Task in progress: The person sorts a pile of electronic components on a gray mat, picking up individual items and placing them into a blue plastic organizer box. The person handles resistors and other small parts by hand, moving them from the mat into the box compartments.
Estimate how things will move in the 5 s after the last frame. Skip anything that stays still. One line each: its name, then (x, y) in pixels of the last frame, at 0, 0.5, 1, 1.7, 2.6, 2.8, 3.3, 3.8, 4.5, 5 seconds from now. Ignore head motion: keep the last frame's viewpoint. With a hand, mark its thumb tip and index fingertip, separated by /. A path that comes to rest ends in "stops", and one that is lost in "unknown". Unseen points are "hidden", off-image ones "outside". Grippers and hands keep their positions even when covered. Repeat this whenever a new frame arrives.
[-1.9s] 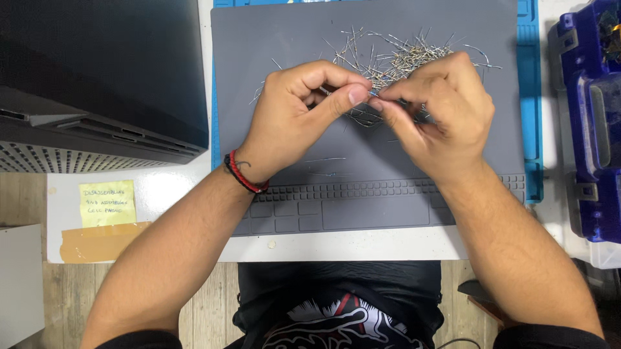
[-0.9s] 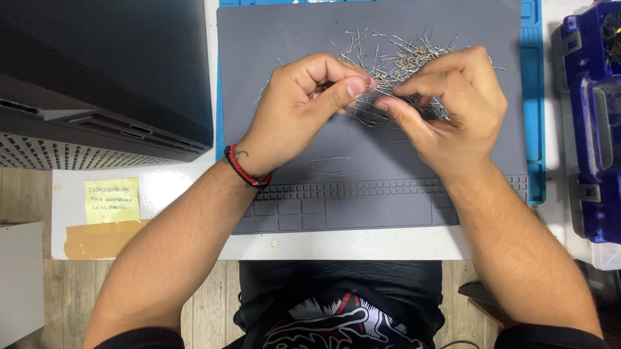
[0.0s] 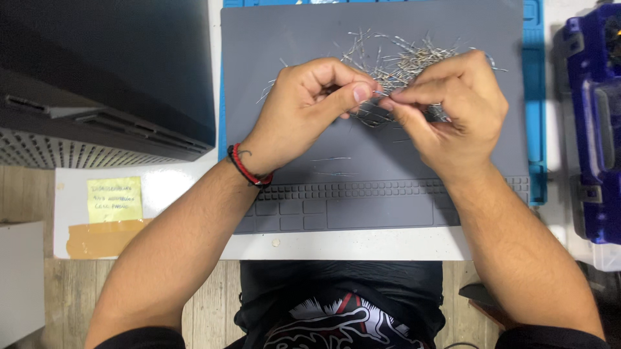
blue resistor with wire leads: (377, 93) (387, 101) (370, 97) (384, 93) (384, 99) (383, 100) (384, 102) (346, 137) (327, 163) (331, 163)
left hand: (368, 88)/(373, 95) (376, 103)/(383, 97) (359, 84)/(361, 76) (375, 100)/(376, 93) (370, 95)/(371, 96) (371, 96)/(373, 97) (373, 99)/(371, 101) (289, 44)/(323, 31) (303, 58)/(335, 50) (318, 66)/(345, 67)
right hand: (381, 92)/(400, 95) (380, 99)/(401, 109) (391, 105)/(406, 100) (388, 89)/(394, 86) (387, 92)/(395, 94) (387, 92)/(396, 95) (392, 91)/(400, 97) (356, 129)/(362, 130) (331, 171)/(333, 160) (336, 151)/(338, 143)

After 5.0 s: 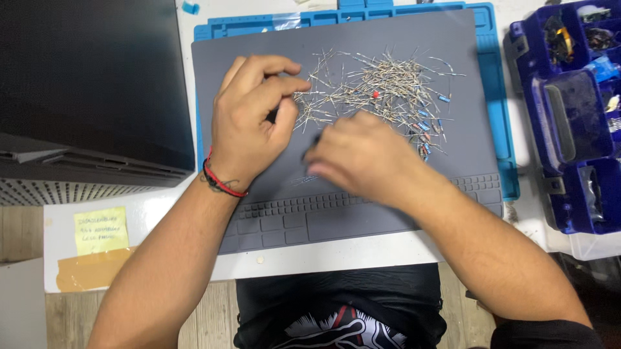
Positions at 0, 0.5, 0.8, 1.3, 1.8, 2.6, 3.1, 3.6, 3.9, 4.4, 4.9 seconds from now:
small resistor with wire leads: hidden hidden (350, 60) (333, 57) (344, 107) (344, 115) (340, 112) (349, 113) (348, 115) (342, 116) (342, 120)
left hand: (281, 90)/(306, 88) (282, 94)/(307, 89) (285, 96)/(307, 87) (327, 105)/(319, 71) (338, 119)/(342, 115) (339, 123)/(342, 125) (338, 120)/(338, 127) (346, 126)/(346, 118) (345, 128)/(347, 117) (344, 124)/(339, 130) (340, 120)/(347, 119)
right hand: (312, 165)/(313, 158) (360, 55)/(364, 52) (355, 56)/(365, 53) (342, 60)/(340, 64) (353, 103)/(352, 102) (355, 106)/(358, 103) (348, 110)/(346, 110) (354, 102)/(352, 104) (354, 103)/(352, 105) (347, 109)/(346, 115) (349, 105)/(349, 107)

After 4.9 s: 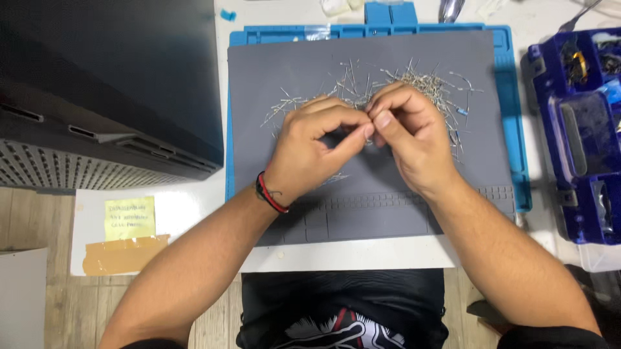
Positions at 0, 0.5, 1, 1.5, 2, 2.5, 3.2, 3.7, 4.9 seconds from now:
small resistor with wire leads: (372, 120) (375, 125) (331, 171) (331, 177) hidden hidden hidden hidden hidden
left hand: (371, 120)/(379, 119) (375, 137)/(380, 138) (318, 168)/(308, 185) (323, 174)/(314, 182) (361, 125)/(375, 106) (353, 129)/(351, 118) (349, 117)/(343, 108) (361, 127)/(355, 104) (360, 118)/(351, 85)
right hand: (380, 106)/(378, 109) (384, 117)/(381, 119) (422, 72)/(424, 71) (500, 46)/(512, 42) (413, 96)/(410, 92) (398, 90)/(395, 85) (394, 86)/(388, 91) (401, 92)/(398, 88) (381, 84)/(375, 84)

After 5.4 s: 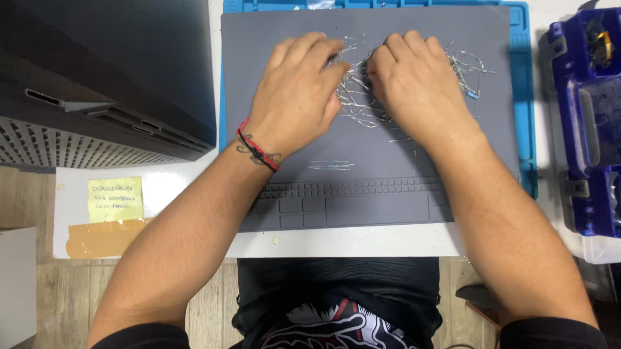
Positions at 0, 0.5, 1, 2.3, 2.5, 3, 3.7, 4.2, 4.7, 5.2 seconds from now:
thin resistor with wire leads: hidden hidden (343, 52) (365, 71) (359, 73) (364, 81) (361, 79) (332, 156) hidden hidden
left hand: (331, 93)/(342, 72) (339, 87)/(341, 57) (336, 61)/(332, 62) (355, 77)/(353, 79) (352, 70)/(348, 76) (363, 85)/(360, 79) (353, 79)/(351, 78) (323, 155)/(321, 161) (332, 181)/(329, 169) (336, 161)/(320, 178)
right hand: (378, 71)/(382, 73) (381, 69)/(377, 61) (368, 77)/(362, 63) (382, 65)/(383, 69) (415, 50)/(416, 51) (372, 76)/(373, 76) (378, 69)/(378, 71) (422, 43)/(419, 33) (485, 19)/(479, 1) (478, 111)/(472, 98)

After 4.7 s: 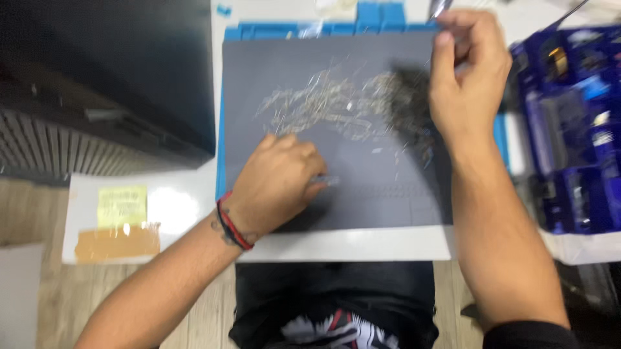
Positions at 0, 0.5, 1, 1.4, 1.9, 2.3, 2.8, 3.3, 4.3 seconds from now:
small resistor with silver leads: hidden hidden hidden hidden hidden hidden (384, 82) (359, 103) (363, 112)
left hand: (323, 187)/(319, 176) (325, 168)/(311, 184) (360, 130)/(355, 128) (352, 128)/(348, 123) (351, 126)/(346, 123) (350, 124)/(347, 120) (350, 120)/(347, 115) (356, 111)/(356, 92) (355, 108)/(354, 110)
right hand: (446, 40)/(438, 25) (450, 120)/(444, 108) (409, 101)/(394, 102) (400, 105)/(388, 83) (401, 94)/(392, 92) (397, 96)/(398, 97) (399, 84)/(392, 87) (369, 104)/(370, 97) (366, 107)/(370, 106)

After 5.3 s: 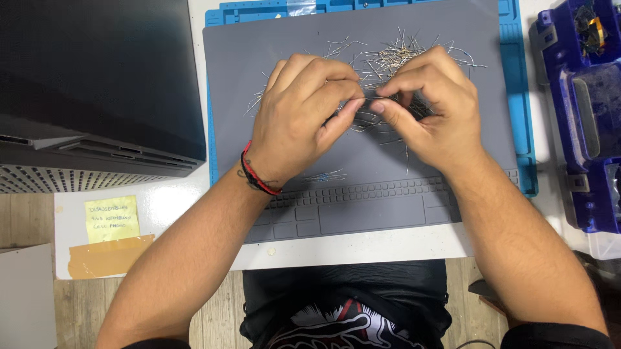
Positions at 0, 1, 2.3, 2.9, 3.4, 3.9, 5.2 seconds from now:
small resistor with silver leads: (370, 98) (364, 110) (334, 145) (320, 169) hidden hidden hidden
resistor with long wire leads: hidden hidden hidden hidden hidden (399, 59) (363, 78)
left hand: (358, 94)/(356, 98) (358, 97)/(356, 97) (278, 36)/(287, 33) (299, 54)/(306, 49) (297, 278)/(279, 279) unknown
right hand: (369, 100)/(382, 93) (359, 115)/(382, 94) (346, 144)/(350, 145) (323, 174)/(328, 167) (454, 58)/(440, 50) (406, 63)/(400, 57) (374, 83)/(370, 75)

